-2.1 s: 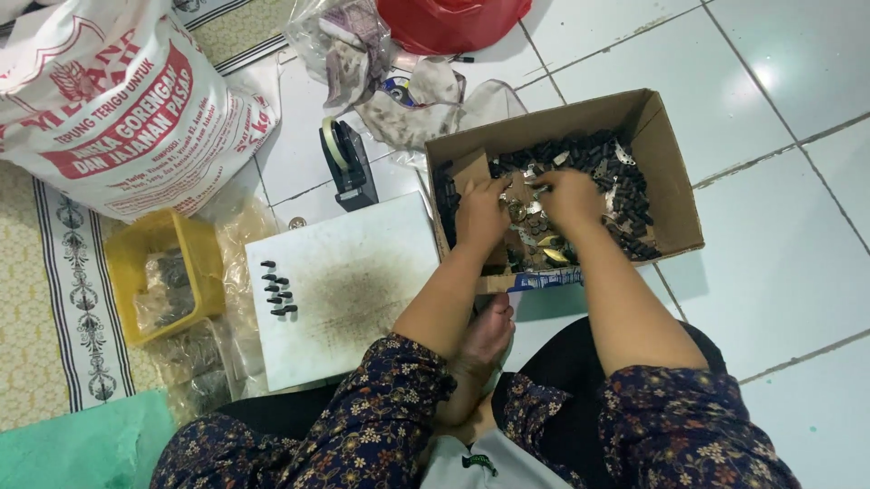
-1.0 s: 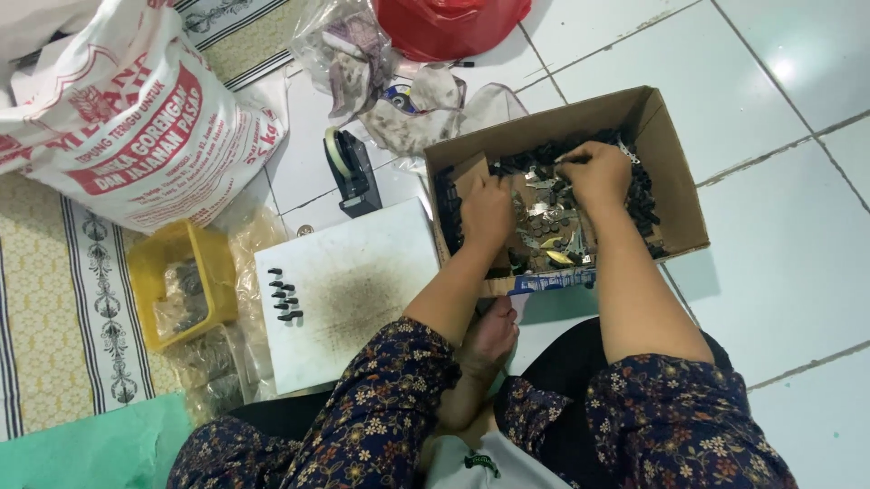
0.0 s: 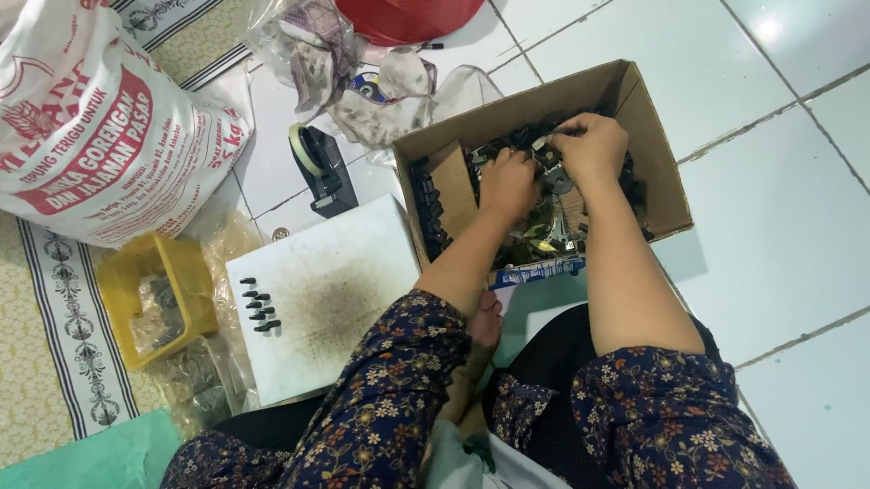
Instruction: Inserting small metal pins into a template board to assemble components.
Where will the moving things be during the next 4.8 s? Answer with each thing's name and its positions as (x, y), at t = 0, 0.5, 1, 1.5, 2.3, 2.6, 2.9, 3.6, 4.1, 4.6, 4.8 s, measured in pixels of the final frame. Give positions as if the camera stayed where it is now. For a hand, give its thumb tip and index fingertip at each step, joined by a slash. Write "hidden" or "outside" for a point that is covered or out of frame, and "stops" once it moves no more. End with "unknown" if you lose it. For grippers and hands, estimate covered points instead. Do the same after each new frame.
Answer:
small black plastic component: hidden hidden (501, 207) (466, 254) (445, 297) (440, 304) (431, 306) (300, 305) (253, 275) (262, 272) (265, 271)
left hand: (531, 185)/(531, 172) (522, 198)/(523, 184) (491, 232)/(488, 220) (452, 294)/(449, 279) (418, 351)/(411, 334) (412, 357)/(405, 342) (405, 360)/(399, 345) (242, 368)/(236, 352) (185, 333)/(172, 318) (181, 338)/(162, 326) (218, 338)/(204, 328)
right hand: (559, 140)/(563, 133) (560, 140)/(562, 133) (512, 202)/(514, 191) (467, 283)/(467, 272) (432, 334)/(437, 322) (420, 339)/(425, 330) (410, 343)/(414, 333) (272, 347)/(274, 332) (230, 296)/(224, 290) (243, 294)/(234, 286) (302, 276)/(294, 265)

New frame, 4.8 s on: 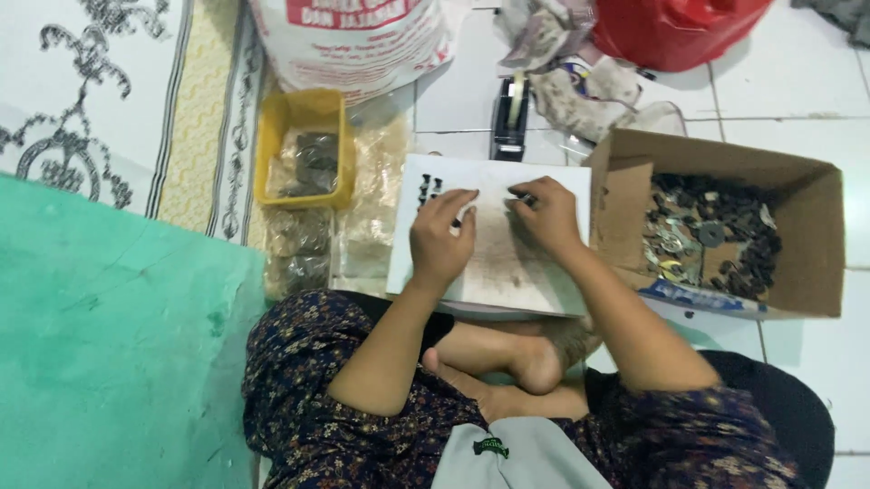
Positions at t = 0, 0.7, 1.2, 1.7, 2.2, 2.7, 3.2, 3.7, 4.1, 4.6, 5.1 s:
small black plastic component: hidden hidden hidden hidden (686, 223) (596, 259) (594, 257) (595, 258) (593, 259) (593, 263) (572, 256)
left hand: (471, 209)/(479, 193) (702, 226)/(704, 223) (685, 213)/(688, 213) (676, 210)/(680, 208) (699, 226)/(707, 222) (599, 266)/(604, 259) (603, 269)/(604, 257) (598, 267)/(601, 259) (594, 268)/(598, 261) (595, 269)/(597, 262) (571, 266)/(572, 260)
right hand: (512, 204)/(513, 190) (714, 227)/(714, 212) (702, 219)/(700, 211) (720, 231)/(719, 223) (711, 234)/(710, 227) (623, 265)/(614, 267) (629, 268)/(631, 260) (619, 271)/(619, 257) (614, 277)/(615, 264) (607, 275)/(612, 261) (582, 273)/(589, 260)

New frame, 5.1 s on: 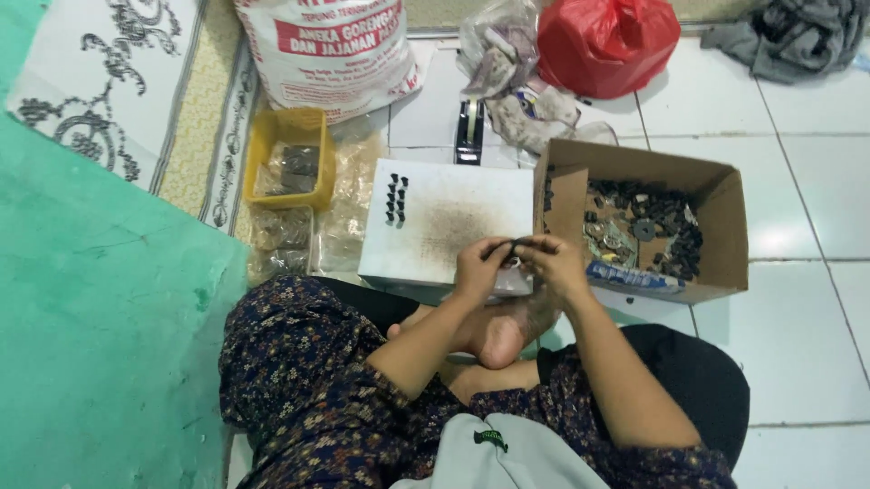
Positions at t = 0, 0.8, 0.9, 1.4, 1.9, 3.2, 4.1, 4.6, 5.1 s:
small black plastic component: (514, 246) (410, 226) stops
small black plastic component: hidden hidden hidden hidden hidden hidden (588, 225) (530, 251) (513, 259)
left hand: (506, 247)/(508, 242) (393, 260)/(394, 247) (395, 259)/(394, 248) (395, 258)/(397, 248) (444, 266)/(451, 257) (599, 216)/(600, 220) (598, 227)/(593, 215) (533, 259)/(527, 248) (508, 264)/(508, 255)
right hand: (517, 253)/(523, 243) (404, 227)/(406, 221) (403, 227)/(403, 220) (402, 226)/(401, 218) (464, 242)/(460, 229) (630, 233)/(626, 228) (612, 219)/(617, 214) (544, 251)/(545, 244) (524, 263)/(524, 257)

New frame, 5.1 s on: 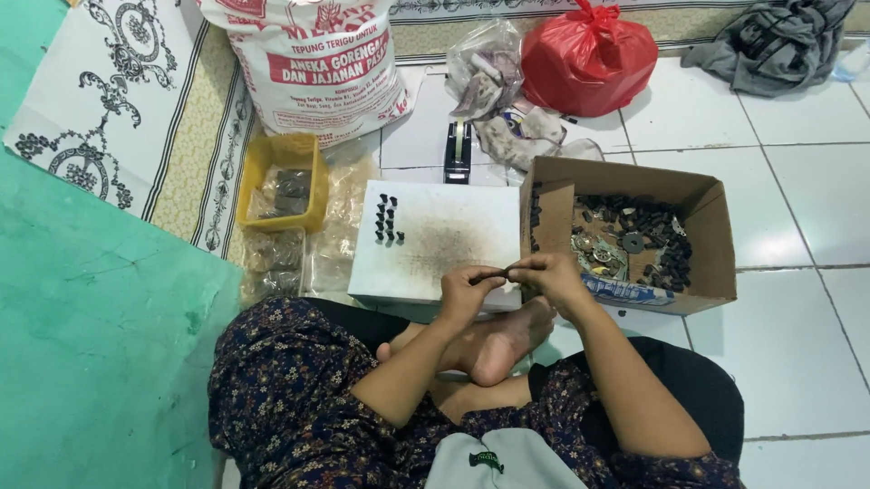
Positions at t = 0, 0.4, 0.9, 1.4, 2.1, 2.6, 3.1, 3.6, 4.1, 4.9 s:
small black plastic component: (506, 273) (507, 279) (505, 282) (501, 282) (445, 259) (406, 226) (400, 220) stops
left hand: (500, 280)/(499, 271) (497, 283)/(496, 273) (497, 287)/(495, 277) (494, 289)/(492, 279) (431, 276)/(430, 261) (401, 264)/(396, 248) (417, 265)/(415, 248) (591, 244)/(598, 236) (602, 212)/(606, 211) (577, 218)/(578, 214)
right hand: (515, 278)/(515, 272) (509, 280)/(511, 275) (506, 284)/(510, 278) (502, 288)/(507, 280) (441, 269)/(447, 259) (396, 230)/(393, 220) (429, 236)/(419, 223) (634, 225)/(634, 217) (618, 227)/(616, 220) (585, 221)/(592, 214)

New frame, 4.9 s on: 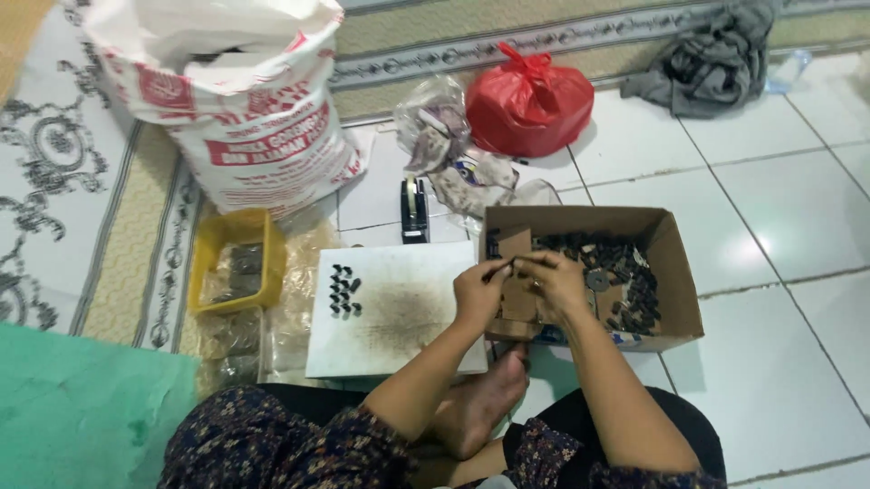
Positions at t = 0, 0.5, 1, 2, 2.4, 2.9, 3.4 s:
small black plastic component: (513, 264) (431, 325) (421, 333) (430, 345) (425, 348) (400, 329) (329, 295)
left hand: (505, 268)/(506, 263) (425, 328)/(429, 318) (416, 339)/(418, 330) (420, 349)/(423, 340) (418, 351)/(419, 342) (397, 332)/(398, 324) (348, 344)/(353, 335)
right hand: (516, 268)/(523, 259) (439, 318)/(446, 308) (425, 333)/(432, 323) (432, 343)/(436, 338) (426, 344)/(432, 341) (398, 338)/(404, 326) (333, 300)/(336, 291)

